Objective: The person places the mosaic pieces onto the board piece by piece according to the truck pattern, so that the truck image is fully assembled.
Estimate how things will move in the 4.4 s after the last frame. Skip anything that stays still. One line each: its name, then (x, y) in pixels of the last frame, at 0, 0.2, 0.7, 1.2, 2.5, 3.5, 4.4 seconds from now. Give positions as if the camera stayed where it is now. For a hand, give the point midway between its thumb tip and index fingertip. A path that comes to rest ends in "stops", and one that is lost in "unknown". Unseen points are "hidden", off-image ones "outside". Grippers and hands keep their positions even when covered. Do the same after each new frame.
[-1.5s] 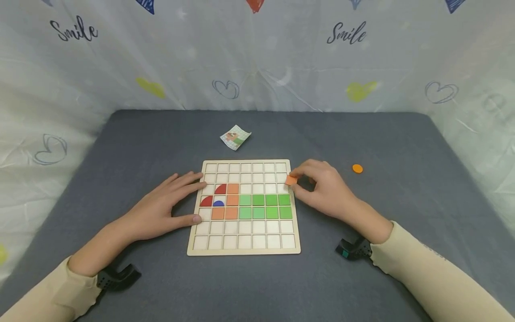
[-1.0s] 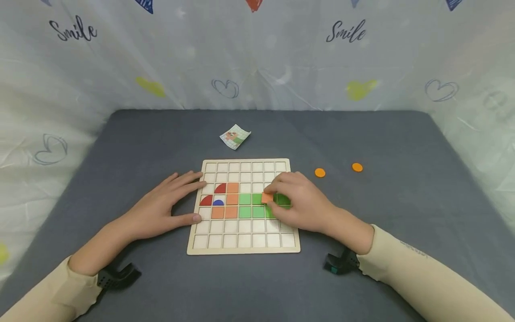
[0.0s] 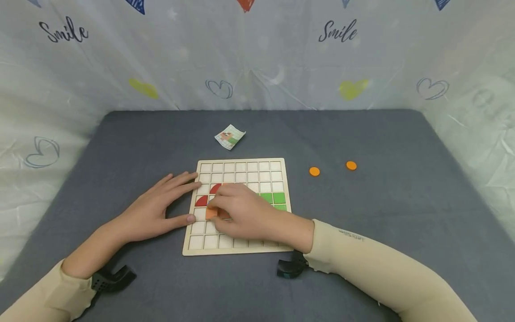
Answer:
orange square tile: (212, 213) (203, 214) stops
right hand: (211, 215) (205, 216) (197, 215) (198, 214) (246, 195) (310, 170) (308, 178)

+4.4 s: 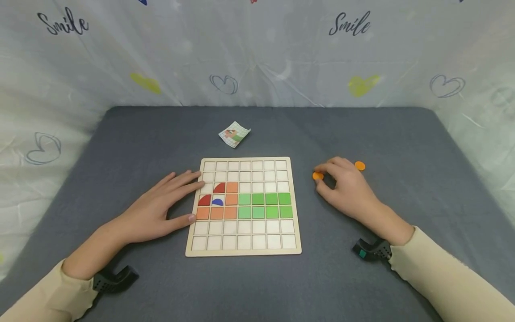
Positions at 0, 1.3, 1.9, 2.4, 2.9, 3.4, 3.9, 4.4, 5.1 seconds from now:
orange round tile: (318, 176) (275, 226) stops
orange round tile: (360, 165) (360, 165) (360, 165) (360, 165) (360, 165) (360, 165) (360, 165) (359, 169) (348, 176)
right hand: (315, 178) (271, 228) (270, 229) (272, 227) (291, 207) (331, 180) (358, 166) (356, 169) (345, 178)

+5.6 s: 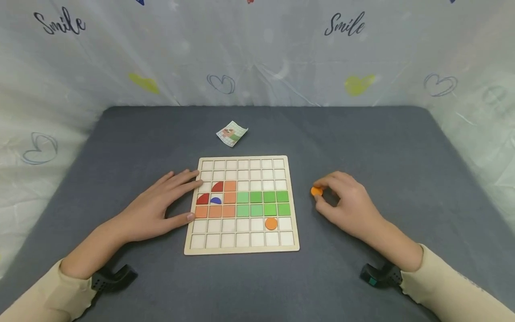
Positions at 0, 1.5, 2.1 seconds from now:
orange round tile: (317, 191) (216, 225) (214, 227)
right hand: (315, 194) (214, 226) (211, 228)

